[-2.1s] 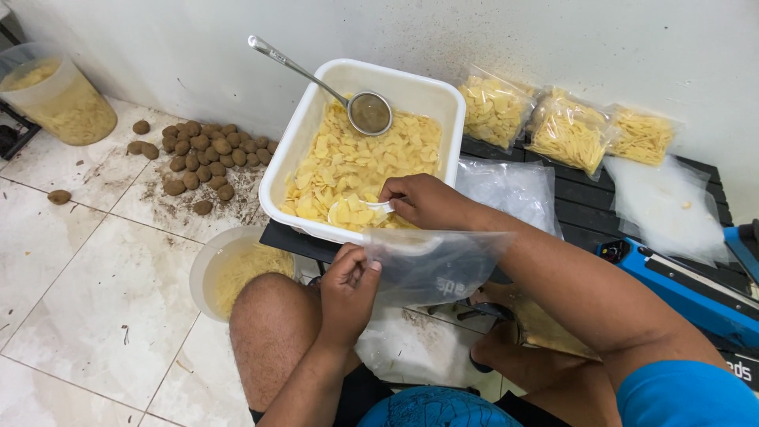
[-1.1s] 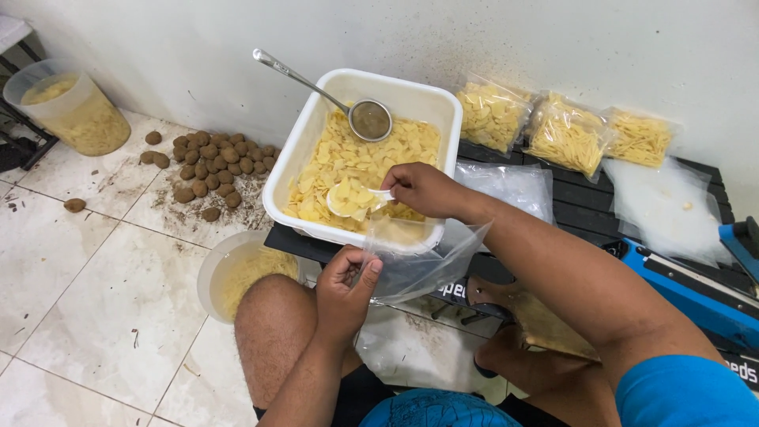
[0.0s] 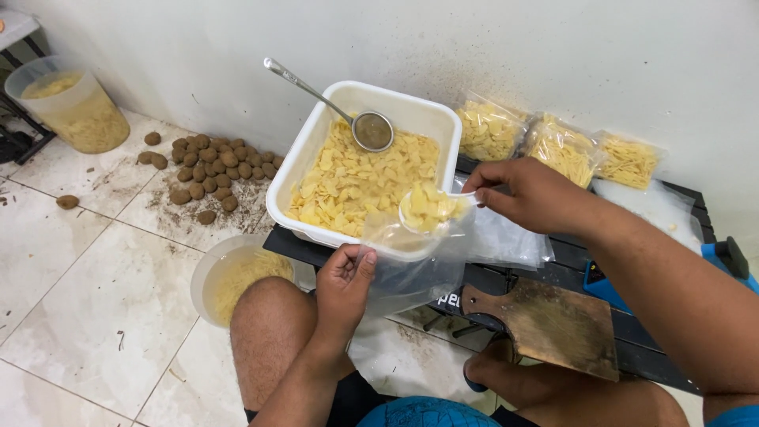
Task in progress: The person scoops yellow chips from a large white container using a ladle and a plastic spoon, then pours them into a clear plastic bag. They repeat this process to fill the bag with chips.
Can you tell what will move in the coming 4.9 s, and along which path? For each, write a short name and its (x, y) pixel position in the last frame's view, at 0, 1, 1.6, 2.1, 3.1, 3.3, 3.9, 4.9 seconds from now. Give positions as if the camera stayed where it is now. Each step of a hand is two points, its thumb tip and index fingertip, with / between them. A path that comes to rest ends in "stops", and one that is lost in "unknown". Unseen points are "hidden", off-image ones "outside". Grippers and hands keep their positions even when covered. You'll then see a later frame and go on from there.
white plastic spoon: (434, 208) (470, 219) (491, 223) (491, 222) (502, 236) (510, 231) (518, 228) (357, 196)
clear plastic bag: (412, 263) (476, 230) (484, 228) (482, 227) (491, 233) (499, 238) (498, 232) (542, 240)
left hand: (371, 255)/(374, 253) (455, 213)/(463, 206) (453, 205)/(468, 203) (452, 202)/(464, 198) (458, 208)/(471, 205) (460, 220)/(467, 217) (458, 216)/(463, 214) (493, 226)/(493, 223)
right hand: (479, 195)/(470, 198) (507, 209)/(506, 209) (524, 229)/(522, 220) (525, 223)/(522, 219) (530, 229)/(529, 230) (545, 223)/(554, 226) (550, 216)/(552, 215) (378, 177)/(390, 179)

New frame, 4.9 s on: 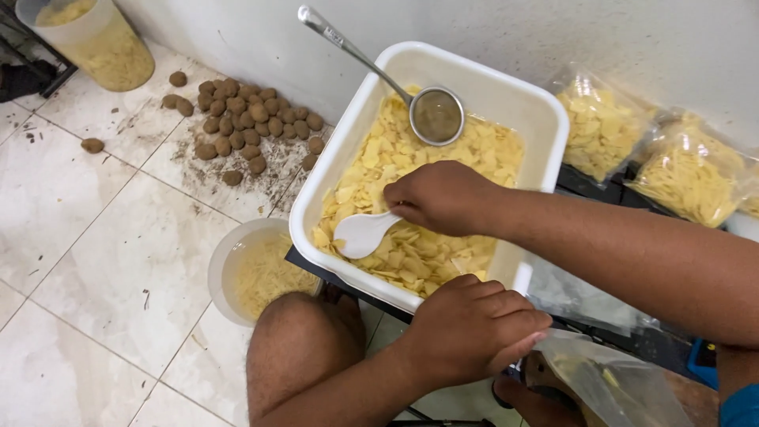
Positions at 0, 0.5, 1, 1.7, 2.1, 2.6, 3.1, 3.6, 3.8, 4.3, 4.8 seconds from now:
white plastic spoon: (366, 231) (364, 187) (356, 201) (382, 216) (459, 200) (462, 200) (524, 141) (465, 201) (452, 226) (438, 222) (425, 208)
clear plastic bag: (611, 382) (598, 392) (605, 408) (612, 421) (613, 420) (618, 419) (616, 419) (616, 417) (614, 416) (613, 414) (618, 400)
right hand: (397, 209)/(412, 213) (399, 169)/(411, 174) (391, 181)/(397, 191) (410, 196)/(430, 211) (493, 189)/(498, 196) (495, 176)/(513, 189) (558, 130)/(561, 130) (492, 190)/(497, 194) (473, 215)/(475, 221) (461, 206)/(465, 214) (462, 193)/(465, 200)

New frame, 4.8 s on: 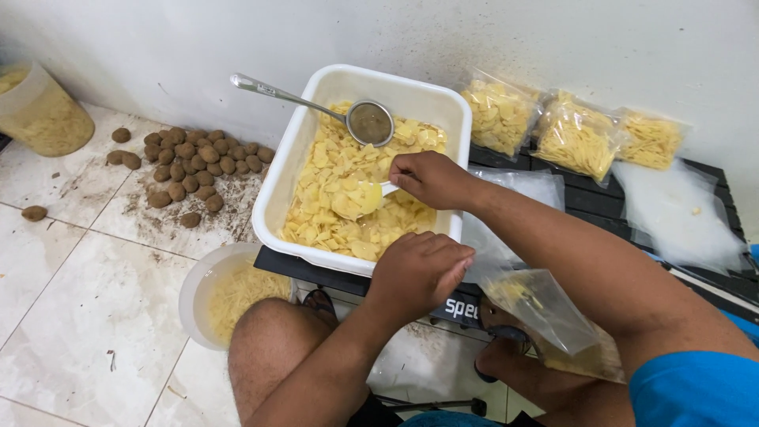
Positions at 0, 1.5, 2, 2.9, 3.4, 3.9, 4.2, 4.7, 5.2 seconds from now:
white plastic spoon: (365, 197) (370, 161) stops
right hand: (393, 178)/(398, 185) (406, 155)/(404, 161) stops

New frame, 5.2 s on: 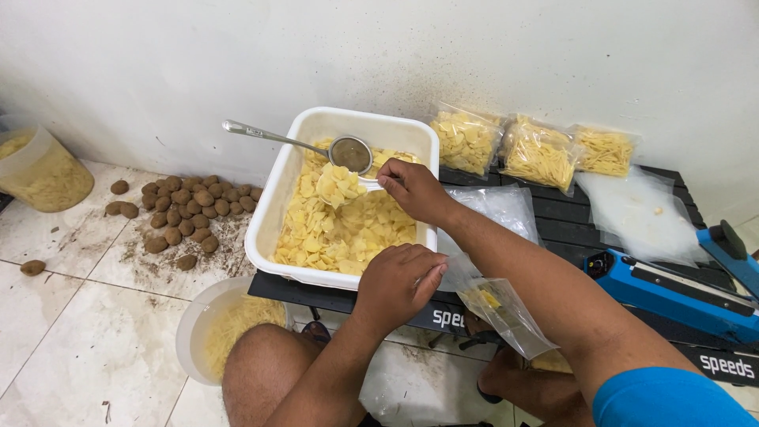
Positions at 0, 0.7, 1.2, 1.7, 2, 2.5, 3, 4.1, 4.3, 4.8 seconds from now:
white plastic spoon: (350, 185) (350, 185) (349, 186) (350, 184) (357, 182) (437, 191) (525, 240) (506, 261) (498, 263) (476, 278)
clear plastic bag: (498, 310) (499, 310) (499, 311) (499, 310) (498, 307) (491, 288) (494, 274) (489, 278) (484, 277) (476, 281)
left hand: (441, 267)/(447, 262) (441, 267)/(448, 262) (441, 268)/(447, 263) (440, 268)/(446, 263) (440, 269)/(447, 263) (441, 264)/(441, 265) (442, 250)/(444, 258) stops
right hand: (381, 177)/(382, 184) (381, 177)/(382, 184) (380, 178)/(381, 185) (382, 175)/(382, 183) (389, 178)/(390, 185) (480, 185)/(481, 196) (584, 233)/(576, 253) (549, 253)/(547, 248) (541, 260)/(551, 257) (507, 267)/(522, 276)

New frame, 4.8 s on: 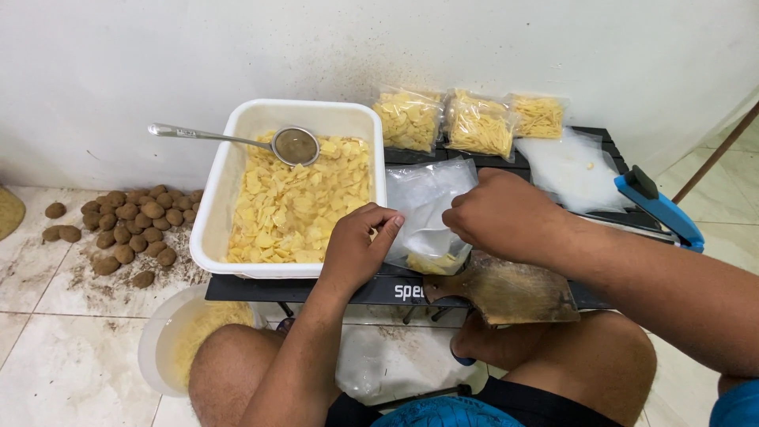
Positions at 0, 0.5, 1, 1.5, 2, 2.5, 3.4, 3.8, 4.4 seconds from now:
white plastic spoon: (432, 238) (458, 247) (443, 245) (437, 256) (463, 225) (458, 230) (441, 237) stops
right hand: (459, 224)/(473, 231) (475, 223)/(501, 225) (462, 222)/(474, 227) (448, 234)/(460, 237) (487, 206)/(498, 206) (482, 214)/(479, 209) (461, 218)/(468, 220) (457, 225)/(463, 228) (453, 225)/(458, 230)

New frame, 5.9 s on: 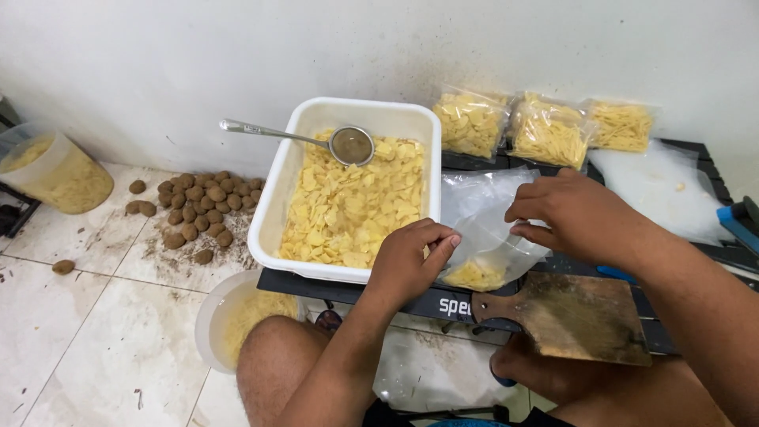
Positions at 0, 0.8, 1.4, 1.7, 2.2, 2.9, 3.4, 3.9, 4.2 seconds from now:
clear plastic bag: (489, 251) (489, 253) (495, 253) (498, 253) (500, 255) stops
metal strainer ladle: (312, 140) (312, 140) (326, 144) (350, 134) (372, 152) (399, 157) (410, 159) (395, 158) (426, 139)
left hand: (456, 239)/(457, 245) (452, 241)/(454, 239) (449, 251)/(440, 264) (461, 253)/(465, 255) (460, 248)/(460, 253) (460, 250)/(463, 253) stops
right hand: (514, 233)/(511, 227) (377, 173)/(392, 172) (253, 160)/(231, 146) (322, 113)/(335, 97) (409, 144)/(406, 144) (426, 138)/(426, 144) (447, 145)/(444, 148) (428, 154)/(427, 158) (470, 140)/(468, 142)

